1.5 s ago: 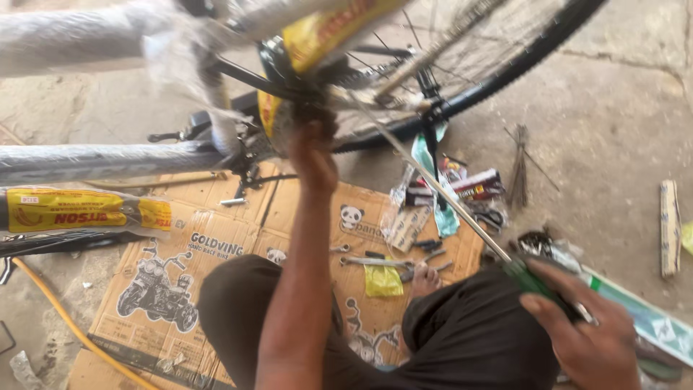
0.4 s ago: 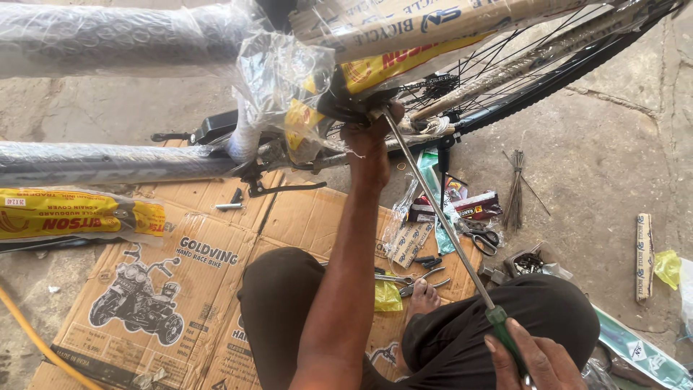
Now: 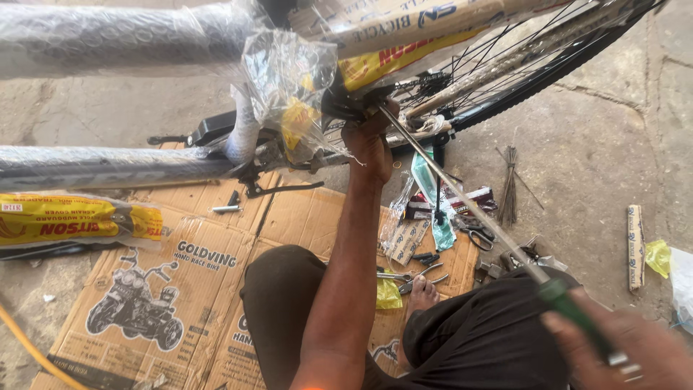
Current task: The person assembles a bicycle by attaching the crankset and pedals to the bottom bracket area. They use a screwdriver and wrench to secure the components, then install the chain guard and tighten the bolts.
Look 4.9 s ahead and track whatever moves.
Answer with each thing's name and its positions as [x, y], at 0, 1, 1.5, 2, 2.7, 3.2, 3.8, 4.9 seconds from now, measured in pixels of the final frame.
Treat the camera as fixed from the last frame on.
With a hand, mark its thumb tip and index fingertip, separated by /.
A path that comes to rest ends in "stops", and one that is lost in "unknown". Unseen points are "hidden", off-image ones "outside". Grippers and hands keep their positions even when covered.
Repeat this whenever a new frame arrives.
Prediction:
long screwdriver with green handle: [502, 236] [539, 227] [571, 156] [554, 187] [533, 216] [538, 256] [568, 206] [411, 232]
left hand: [390, 112]/[378, 98] [389, 111]/[380, 101] [395, 113]/[379, 98] [396, 112]/[378, 96] [394, 111]/[382, 97] [398, 98]/[392, 116] [398, 103]/[388, 99] [357, 126]/[352, 125]
right hand: [561, 326]/[568, 307] [596, 304]/[617, 264] [654, 208]/[674, 175] [624, 255]/[638, 216] [588, 284]/[611, 251] [612, 296]/[636, 275] [612, 284]/[634, 265] [385, 127]/[384, 112]

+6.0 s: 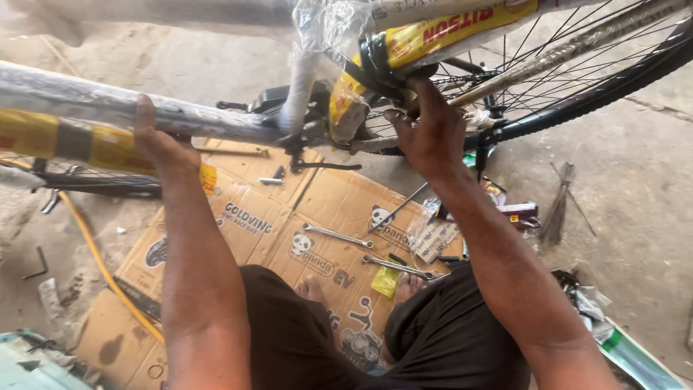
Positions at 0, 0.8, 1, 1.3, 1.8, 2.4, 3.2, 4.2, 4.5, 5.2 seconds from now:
clear plastic tub of nuts and bolts: [572, 288] [572, 288] [572, 288] [572, 288] [572, 288] [572, 288] [572, 288] [572, 288] [572, 288] [571, 302]
steel spanner: hidden hidden hidden hidden hidden hidden [329, 164] hidden hidden [609, 234]
left hand: [138, 91]/[142, 86] [184, 95]/[172, 91] [193, 101]/[189, 100] [196, 118]/[191, 114] [317, 147]/[309, 132] [322, 163]/[321, 144] [321, 169]/[322, 148] [537, 183]/[537, 186] outside [585, 238]/[587, 237]
right hand: [388, 115]/[407, 80] [413, 101]/[428, 73] [417, 106]/[423, 80] [412, 109]/[413, 97] [387, 162]/[390, 157] [349, 150]/[354, 146] [349, 169]/[342, 165] unknown

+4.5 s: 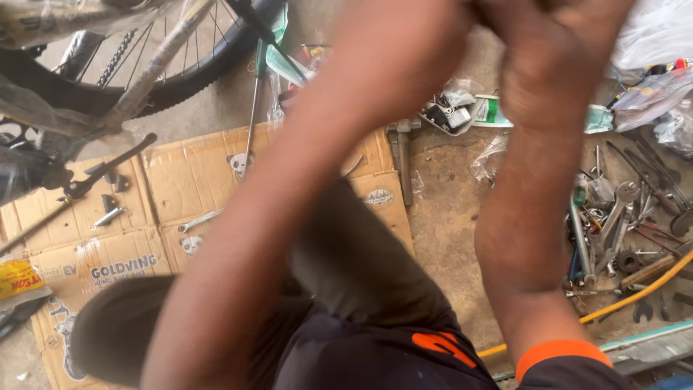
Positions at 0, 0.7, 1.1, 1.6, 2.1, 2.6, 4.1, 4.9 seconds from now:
clear plastic tub of nuts and bolts: [449, 110] [441, 106] [444, 107] [438, 106] [427, 95] [429, 92] [124, 237] [209, 191]
steel spanner: hidden [397, 30] [434, 39] [426, 19] [415, 30] [409, 22] [73, 215] hidden
left hand: [449, 20]/[464, 12] [381, 51]/[384, 48] [417, 49]/[425, 44] [415, 29]/[419, 22] [395, 46]/[399, 40] [383, 42]/[393, 40] [95, 266]/[113, 221] [163, 209]/[186, 199]
right hand: outside/[479, 1] [464, 115]/[473, 112] [447, 122]/[450, 119] [443, 129]/[444, 122] [405, 116]/[435, 64] [414, 119]/[430, 91] [102, 245]/[94, 220] [199, 178]/[202, 172]

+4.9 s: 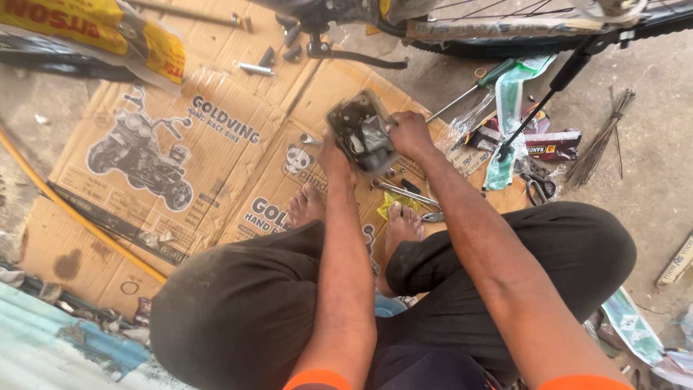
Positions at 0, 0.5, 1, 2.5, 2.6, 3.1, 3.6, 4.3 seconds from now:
clear plastic tub of nuts and bolts: [364, 132] [357, 122] [358, 131] [359, 119] [359, 123] [360, 121] [358, 122] [358, 130]
left hand: [317, 111]/[335, 118] [329, 119]/[328, 108] [315, 140]/[310, 129] [320, 121]/[320, 114] [319, 121]/[318, 115] [317, 122]/[317, 116] [318, 122]/[320, 115] [312, 127]/[313, 120]
right hand: [376, 118]/[378, 115] [344, 127]/[326, 105] [366, 132]/[359, 121] [348, 130]/[343, 119] [346, 133]/[342, 127] [343, 139]/[342, 134] [344, 112]/[334, 92] [367, 105]/[373, 89]

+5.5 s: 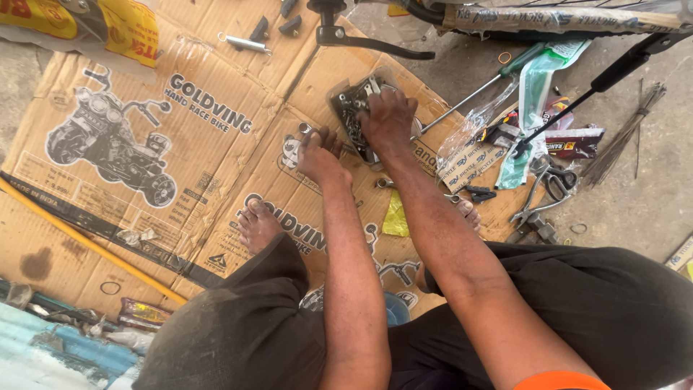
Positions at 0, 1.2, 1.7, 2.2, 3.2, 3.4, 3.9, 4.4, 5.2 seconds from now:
left hand: [309, 125]/[308, 118] [317, 123]/[317, 114] [318, 125]/[318, 115] [320, 124]/[319, 116] [322, 106]/[319, 97] [338, 103]/[340, 92] [342, 103]/[342, 93] [315, 121]/[309, 117] [349, 130]/[351, 126]
right hand: [348, 107]/[360, 95] [350, 123]/[347, 112] [329, 106]/[333, 93] [344, 91]/[341, 98] [363, 89]/[358, 82] [359, 96]/[351, 88] [373, 90]/[368, 76] [367, 90]/[367, 75] [361, 117]/[373, 93]

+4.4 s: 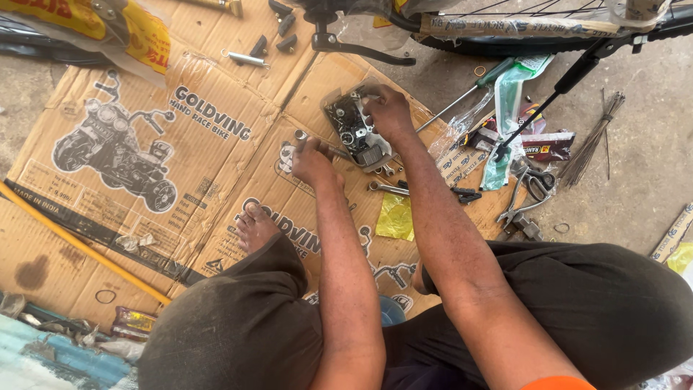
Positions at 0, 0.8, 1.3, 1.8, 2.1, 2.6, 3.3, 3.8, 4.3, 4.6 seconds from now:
left hand: [310, 128]/[304, 125] [342, 136]/[343, 133] [349, 140]/[345, 128] [347, 142]/[346, 132] [345, 144]/[346, 134] [349, 143]/[346, 131] stops
right hand: [357, 99]/[357, 86] [353, 124]/[362, 101] [350, 96]/[350, 65] [354, 136]/[368, 126] [362, 118]/[370, 106] [366, 141]/[378, 133] [373, 147]/[368, 143] [377, 136]/[366, 130] [378, 138]/[366, 129] [364, 139]/[362, 135]

